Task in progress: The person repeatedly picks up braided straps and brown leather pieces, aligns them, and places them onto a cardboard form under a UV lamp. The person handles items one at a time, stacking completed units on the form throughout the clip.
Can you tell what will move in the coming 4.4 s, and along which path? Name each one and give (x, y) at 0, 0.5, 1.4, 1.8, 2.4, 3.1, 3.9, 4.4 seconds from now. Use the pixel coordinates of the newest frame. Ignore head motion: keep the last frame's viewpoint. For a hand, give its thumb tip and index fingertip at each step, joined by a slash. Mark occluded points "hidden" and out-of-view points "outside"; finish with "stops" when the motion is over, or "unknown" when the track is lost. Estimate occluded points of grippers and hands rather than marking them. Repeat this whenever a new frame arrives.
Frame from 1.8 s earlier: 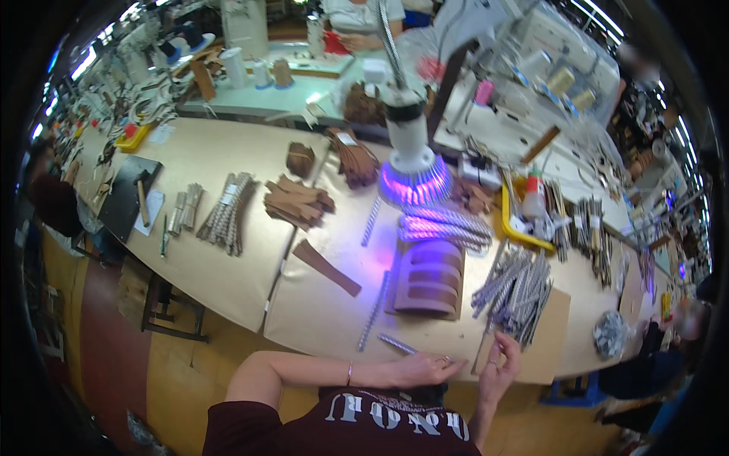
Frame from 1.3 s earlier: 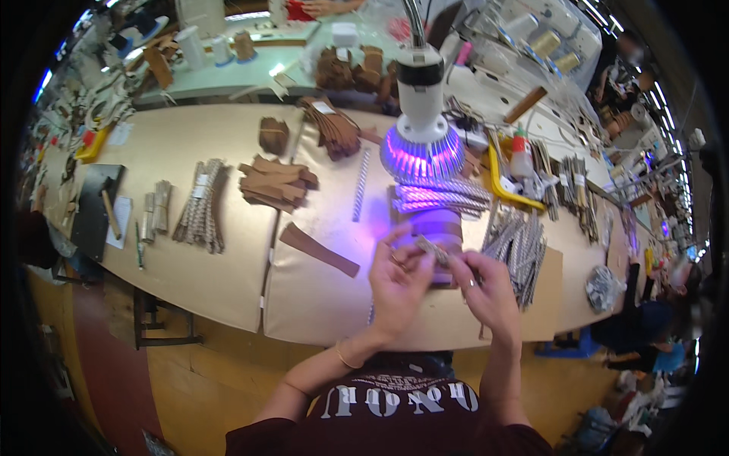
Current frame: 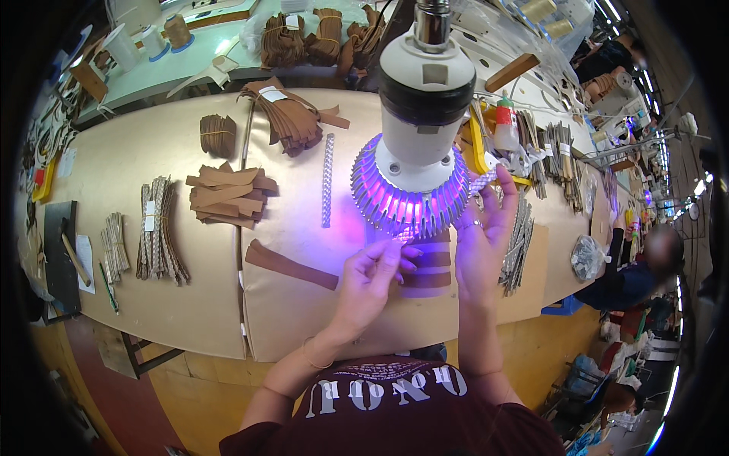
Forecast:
silver braided strap: (447, 205) (434, 246) (438, 236) (428, 240) (425, 241) (425, 239) (424, 239) (433, 245)
left hand: (396, 246)/(412, 243) (414, 251)/(418, 241) (394, 245)/(392, 233) (391, 244)/(383, 222) (389, 249)/(380, 221) (389, 245)/(381, 222) (390, 242)/(375, 227) (396, 263)/(397, 243)
right hand: (462, 199)/(495, 166) (447, 246)/(453, 246) (421, 239)/(432, 237) (419, 242)/(420, 225) (417, 245)/(418, 221) (411, 239)/(414, 221) (401, 238)/(406, 223) (427, 239)/(440, 234)

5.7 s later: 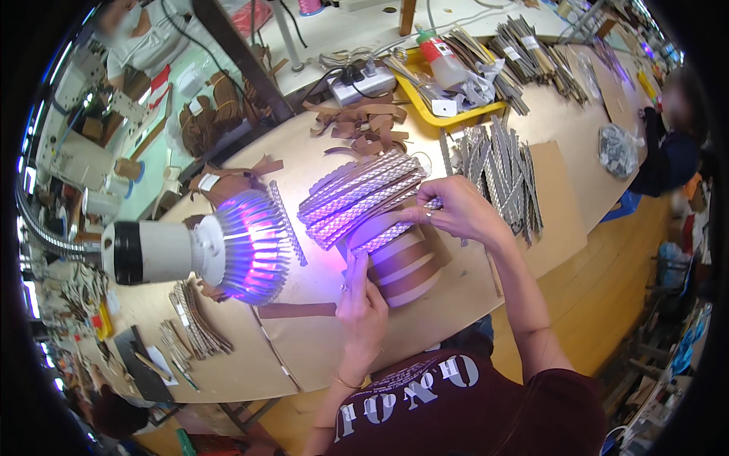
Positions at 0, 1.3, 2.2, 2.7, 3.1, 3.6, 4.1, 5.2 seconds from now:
silver braided strap: (393, 231) (384, 242) (378, 237) (395, 219) (395, 233) (384, 203) (372, 204) (372, 204)
brown leather strip: (393, 235) (386, 244) (380, 239) (398, 220) (399, 232) hidden hidden hidden
left hand: (364, 279)/(362, 250) (352, 285)/(346, 264) (358, 282)/(351, 259) (375, 270)/(367, 243) (379, 273)/(366, 247) (415, 227)/(365, 190) (369, 266)/(346, 235) (337, 284)/(327, 272)
right hand: (403, 219)/(429, 213) (400, 220)/(416, 225) (400, 216)/(410, 212) (452, 179)/(431, 191) (433, 205)/(430, 201) (420, 161)/(422, 152) (485, 202)/(483, 196) (494, 199)/(504, 186)

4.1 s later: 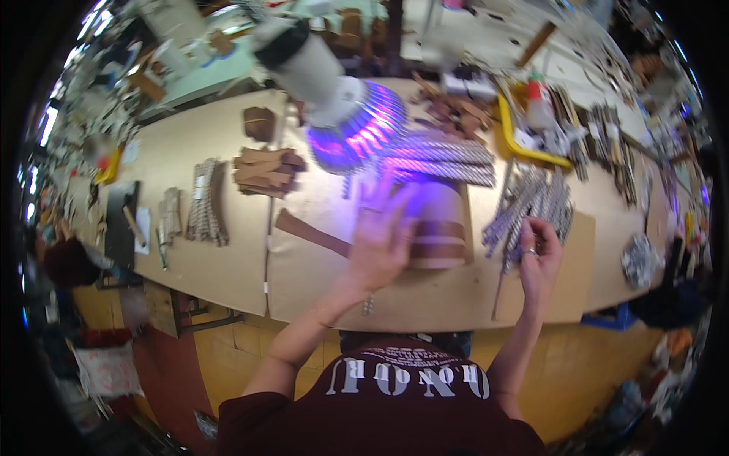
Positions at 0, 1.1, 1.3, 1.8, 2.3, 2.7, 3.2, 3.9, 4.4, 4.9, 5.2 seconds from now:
silver braided strap: hidden hidden (541, 236) (567, 239) (541, 221) (575, 233) (446, 241) (410, 215) (436, 200) (452, 225) (449, 227)
left hand: (411, 223)/(409, 185) (367, 229)/(363, 215) (356, 233)/(356, 219) (440, 271)/(448, 253) (498, 261)/(502, 216) (504, 257)/(517, 225) (414, 203)/(412, 170) (357, 169)/(356, 159) (392, 206)/(389, 182) (416, 254)/(415, 231) (426, 260)/(422, 234)
right hand: (524, 228)/(524, 223) (530, 232)/(542, 227) (553, 243)/(560, 244) (574, 228)/(572, 219) (555, 208)/(551, 198) (585, 214)/(585, 197) (437, 242)/(421, 231) (412, 175)/(385, 198) (440, 204)/(437, 196) (434, 221)/(453, 225) (434, 222)/(454, 230)

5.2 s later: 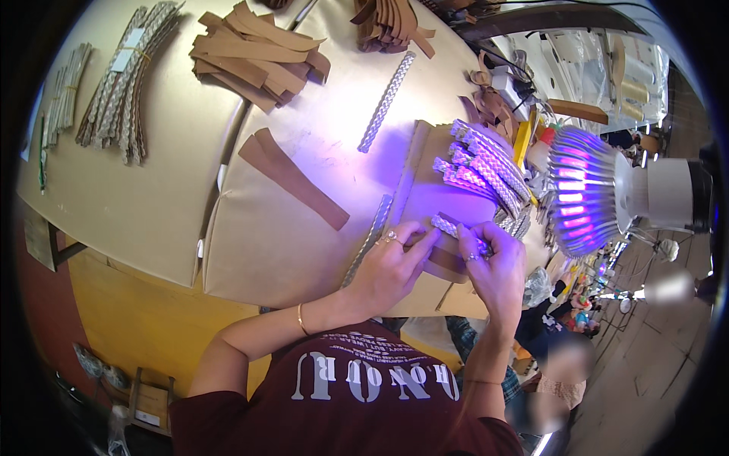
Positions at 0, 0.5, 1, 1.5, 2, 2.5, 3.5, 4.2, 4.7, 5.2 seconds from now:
silver braided strap: (469, 239) (468, 234) (468, 233) (475, 238) (477, 239) (458, 230) (419, 221) (422, 217) (461, 229) (470, 193)
brown leather strip: hidden hidden hidden hidden (468, 240) (453, 231) (428, 227) (428, 222) (457, 230) hidden
left hand: (423, 255)/(435, 231) (422, 260)/(441, 231) (422, 261)/(439, 232) (429, 259)/(441, 225) (420, 252)/(433, 221) (405, 247)/(421, 215) (388, 242)/(396, 207) (389, 240)/(403, 205) (429, 275)/(448, 230) (434, 262)/(442, 224)
right hand: (462, 230)/(471, 242) (465, 227)/(472, 241) (465, 228)/(473, 243) (473, 227)/(490, 237) (479, 235)/(489, 242) (476, 234)/(468, 242) (444, 222)/(436, 238) (444, 217)/(443, 213) (475, 230)/(473, 218) (477, 234)/(480, 225)

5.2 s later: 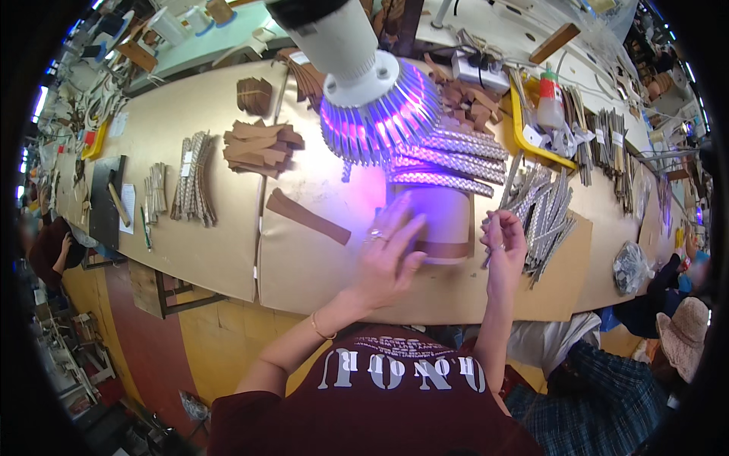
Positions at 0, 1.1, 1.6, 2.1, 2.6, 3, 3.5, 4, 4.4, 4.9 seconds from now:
silver braided strap: hidden hidden hidden (555, 248) (567, 237) (582, 262) (481, 209) (412, 182) (450, 184) (442, 205)
brown leather strip: (440, 250) (444, 206) (441, 212) stops
left hand: (423, 251)/(419, 215) (392, 212)/(390, 204) (356, 169)/(340, 153) (359, 244)/(354, 232) (440, 280)/(449, 278) (498, 270)/(512, 229) (403, 216)/(404, 196) (334, 196)/(336, 179) (378, 181)/(375, 154) (364, 240)/(372, 198)
right hand: (491, 219)/(498, 210) (466, 211)/(478, 207) (477, 218)/(487, 216) (557, 252)/(557, 258) (556, 232)/(564, 231) (584, 250)/(567, 249) (496, 205)/(483, 196) (457, 178)/(447, 171) (500, 207)/(503, 193) (477, 168)/(461, 161)

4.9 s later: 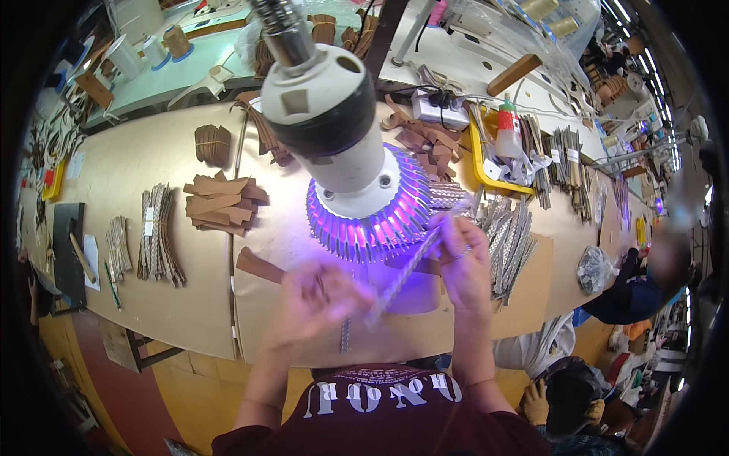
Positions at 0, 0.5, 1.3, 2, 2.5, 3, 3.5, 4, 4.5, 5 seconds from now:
silver braided strap: (416, 260) (404, 272) (429, 263) (430, 262) (440, 261) (428, 263) (423, 259) (424, 259) (425, 259) (416, 261)
left hand: (349, 306)/(351, 265) (373, 243)/(367, 209) (406, 291)/(398, 264) (409, 292)/(400, 265) (413, 294)/(405, 261) (401, 292)/(397, 262) (396, 291)/(399, 267) (397, 293)/(395, 264) (398, 296)/(394, 264) (400, 306)/(392, 272)
right hand: (448, 221)/(432, 215) (389, 257)/(392, 269) (420, 257)/(434, 262) (423, 258)/(437, 263) (417, 258)/(430, 253) (436, 259)/(451, 264) (426, 254)/(437, 260) (436, 256)/(441, 263) (436, 252)/(442, 263) (419, 251)/(432, 254)

